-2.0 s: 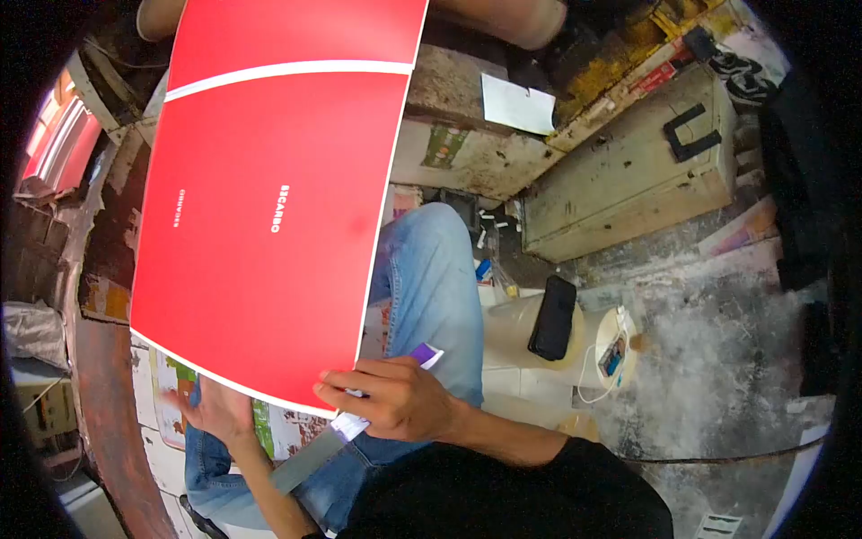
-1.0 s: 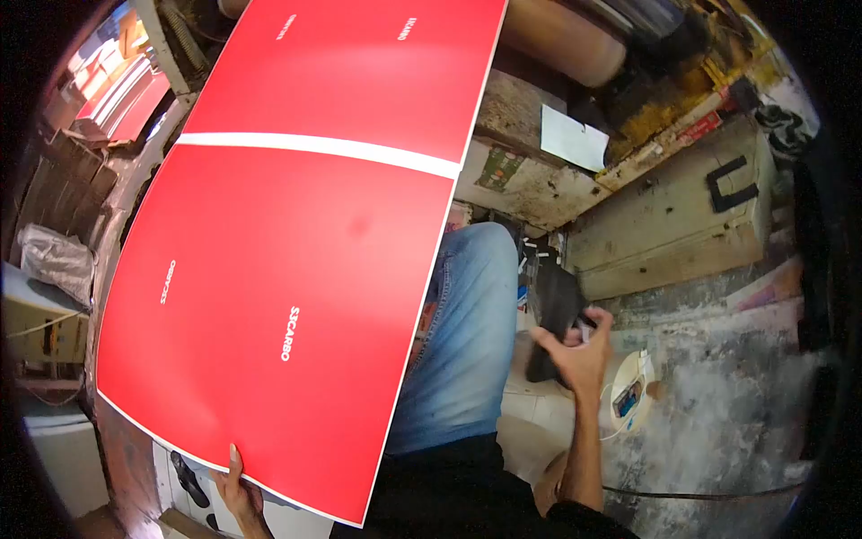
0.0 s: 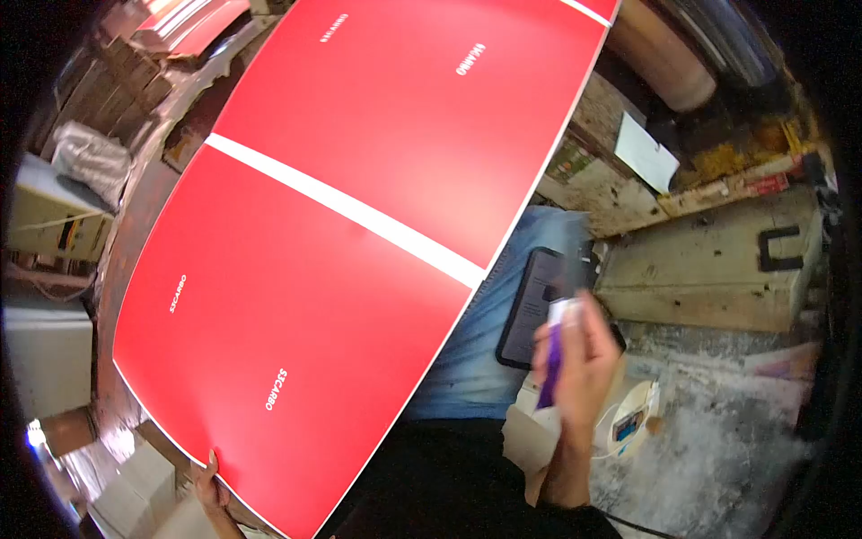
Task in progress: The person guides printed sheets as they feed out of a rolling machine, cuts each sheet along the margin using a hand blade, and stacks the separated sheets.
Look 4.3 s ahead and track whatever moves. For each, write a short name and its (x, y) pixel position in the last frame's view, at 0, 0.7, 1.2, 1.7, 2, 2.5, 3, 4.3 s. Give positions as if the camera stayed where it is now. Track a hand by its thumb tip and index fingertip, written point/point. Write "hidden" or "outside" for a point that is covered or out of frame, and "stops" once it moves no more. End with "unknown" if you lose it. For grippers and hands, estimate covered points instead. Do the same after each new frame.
purple-handled blade: (560, 310) (447, 340) (453, 360) (399, 367) (381, 386) (544, 188) (582, 124) (493, 270)
double-length red printed sheet: (350, 212) (332, 259) (330, 288) (318, 302) (281, 307) (247, 360) (253, 374) (194, 381)
red printed sheet: hidden (511, 35) (511, 35) (511, 35) (511, 35) (511, 35) (473, 20) (387, 79)
left hand: (211, 456)/(200, 433) (204, 471)/(191, 449) (205, 485)/(191, 467) (203, 492)/(193, 479) (189, 478)/(177, 468) (156, 478)/(146, 471) (142, 503)/(137, 500) (178, 323)/(165, 322)
right hand: (569, 316)/(573, 287) (446, 350)/(445, 330) (441, 370)/(437, 356) (400, 376)/(397, 364) (392, 394)/(383, 388) (548, 173)/(538, 174) (576, 124)/(571, 104) (506, 270)/(481, 234)

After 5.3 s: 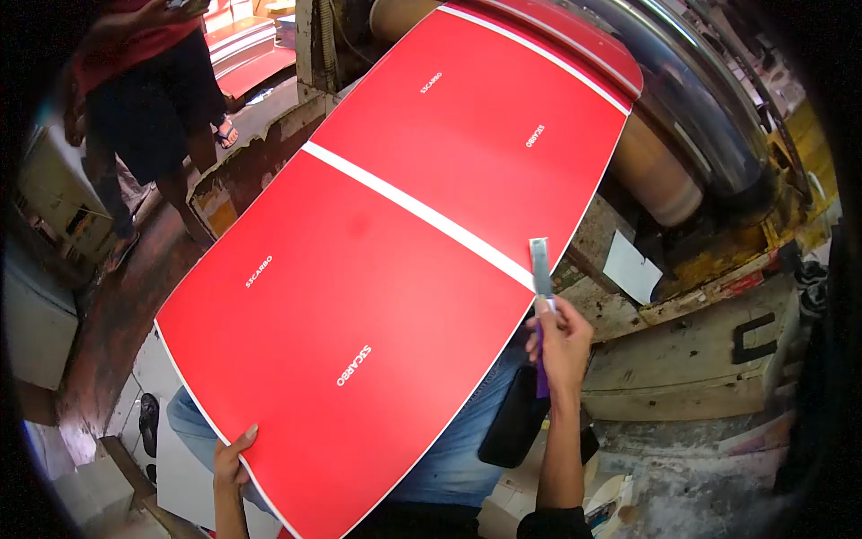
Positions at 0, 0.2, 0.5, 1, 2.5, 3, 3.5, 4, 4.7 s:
purple-handled blade: (544, 305) (570, 319) (559, 304) (546, 275) (565, 319) (640, 188) (631, 213) (654, 180) (660, 195)
red printed sheet: (471, 135) (471, 135) (471, 135) (471, 135) (482, 182) (484, 200) (459, 227) (488, 196) (404, 180)
left hand: (253, 432)/(247, 410) (238, 441)/(233, 418) (244, 453)/(233, 427) unknown
right hand: (541, 305)/(538, 298) (544, 312)/(558, 296) (560, 316)/(557, 303) (535, 308)/(538, 286) (536, 313)/(526, 325) (648, 211)/(651, 195) (633, 202)/(621, 212) (660, 179)/(661, 151) (655, 203)/(646, 159)

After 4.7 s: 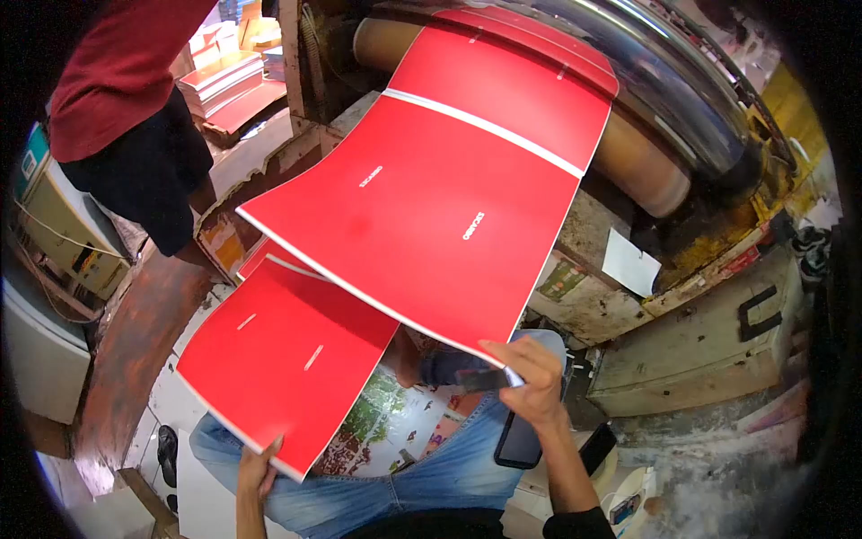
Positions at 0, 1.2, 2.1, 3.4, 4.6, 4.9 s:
purple-handled blade: (505, 379) (495, 380) (531, 350) (540, 357) (465, 463) (583, 291)
red printed sheet: (424, 216) (386, 323) (340, 384) (313, 303) hidden hidden
red printed sheet: (505, 88) (505, 88) (505, 88) (427, 230) (425, 297) (398, 323)
left hand: (280, 440)/(272, 423) (339, 428)/(319, 403) (282, 502)/(263, 475) (319, 322)/(304, 318) (361, 412)/(346, 394) (333, 441)/(323, 421)
right hand: (505, 379)/(489, 341) (506, 396)/(494, 384) (528, 353)/(531, 337) (508, 355)/(507, 328) (452, 475)/(433, 444) (576, 286)/(568, 275)

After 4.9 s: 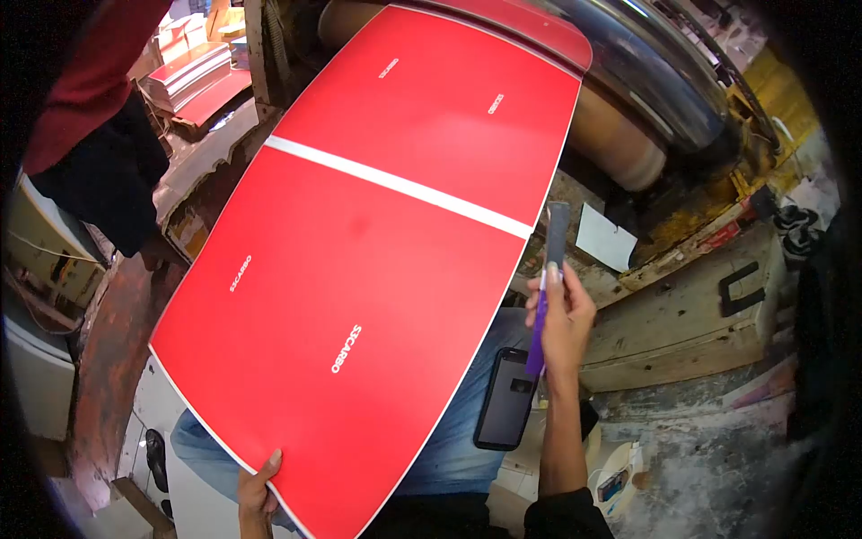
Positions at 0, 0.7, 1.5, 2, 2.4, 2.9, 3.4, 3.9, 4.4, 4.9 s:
purple-handled blade: (551, 280) (502, 321) (487, 343) (504, 335) (486, 367) (460, 404) (446, 402) (535, 267) (512, 286) (517, 288)
red printed sheet: (330, 323) (302, 375) (296, 375) (220, 372) (197, 275) (215, 311) (306, 149) (312, 155) (319, 160) (326, 165)
red printed sheet: (431, 115) (431, 115) (431, 115) (445, 188) (432, 177) (412, 174) (392, 175) (361, 273) (348, 306) (327, 327)
red printed sheet: hidden (485, 83) (485, 83) (485, 83) (485, 83) (485, 83) (485, 83) (485, 83) (485, 83) (476, 143)
left hand: (274, 453)/(267, 430) (246, 504)/(228, 474) (223, 489)/(212, 469) (197, 481)/(186, 467) (266, 332)/(257, 324) (283, 379)/(277, 367) (251, 308)/(261, 296) (299, 443)/(281, 417) (285, 475)/(268, 450) (275, 494)/(258, 473)
right hand: (542, 274)/(533, 261) (500, 336)/(498, 324) (495, 337)/(476, 296) (487, 332)/(487, 293) (456, 358)/(460, 323) (448, 406)/(429, 346) (429, 399)/(409, 352) (527, 272)/(524, 260) (514, 281)/(509, 276) (523, 284)/(503, 258)

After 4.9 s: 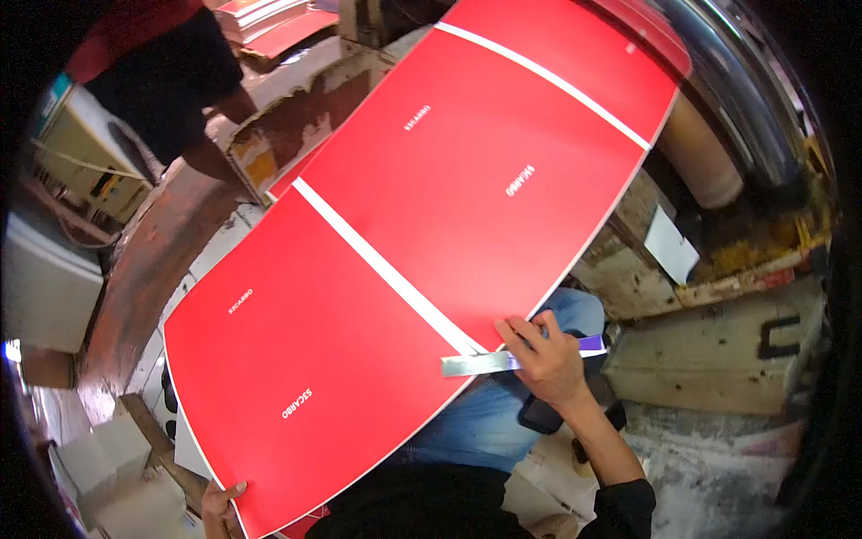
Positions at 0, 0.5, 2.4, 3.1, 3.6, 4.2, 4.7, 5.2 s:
purple-handled blade: (512, 360) (579, 338) (551, 324) (478, 421) (620, 286) (634, 243) (604, 249) (581, 298)
red printed sheet: (296, 357) (294, 292) (384, 229) hidden hidden hidden hidden hidden
red printed sheet: (471, 182) (435, 156) (279, 326) hidden hidden hidden hidden hidden
red printed sheet: (572, 61) (572, 61) (511, 118) (517, 180) (439, 213) (405, 249) (347, 275) (323, 213)
red printed sheet: hidden hidden (628, 32) (628, 32) (628, 32) (628, 32) (559, 56) (425, 46)
left hand: (245, 489)/(237, 463) (255, 391)/(251, 370) (246, 443)/(241, 435) (316, 262)/(324, 252) (371, 367)/(359, 338) (333, 396)/(326, 372) (288, 412)/(283, 398) (327, 289)/(325, 281)
right hand: (523, 352)/(504, 321) (553, 329)/(554, 287) (547, 321)/(537, 292) (480, 418)/(475, 380) (623, 278)/(606, 258) (625, 232)/(636, 206) (594, 247)/(588, 218) (583, 302)/(567, 261)

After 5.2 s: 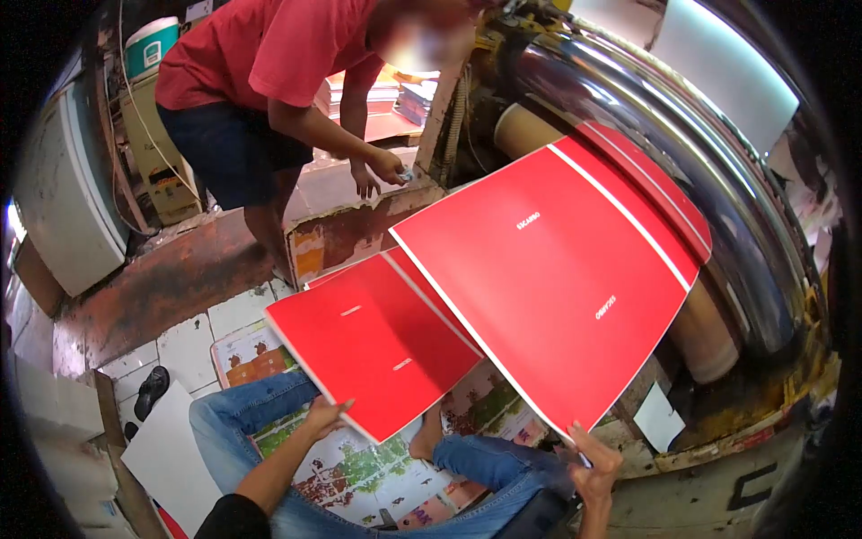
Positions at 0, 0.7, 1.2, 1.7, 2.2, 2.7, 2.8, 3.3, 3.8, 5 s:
purple-handled blade: (579, 455) hidden hidden (530, 503) (627, 393) (616, 392) (623, 392) (593, 442) (571, 479) (665, 360)
red printed sheet: (377, 337) (306, 295) (306, 295) (306, 295) (306, 295) (306, 295) (306, 295) hidden hidden hidden
red printed sheet: (552, 276) (450, 260) (358, 249) (500, 324) (454, 365) (383, 396) (345, 396) (372, 343) hidden hidden
red printed sheet: (633, 195) (633, 195) (633, 195) (633, 195) (633, 195) (576, 250) (570, 248) (561, 294) (544, 319) (472, 342)

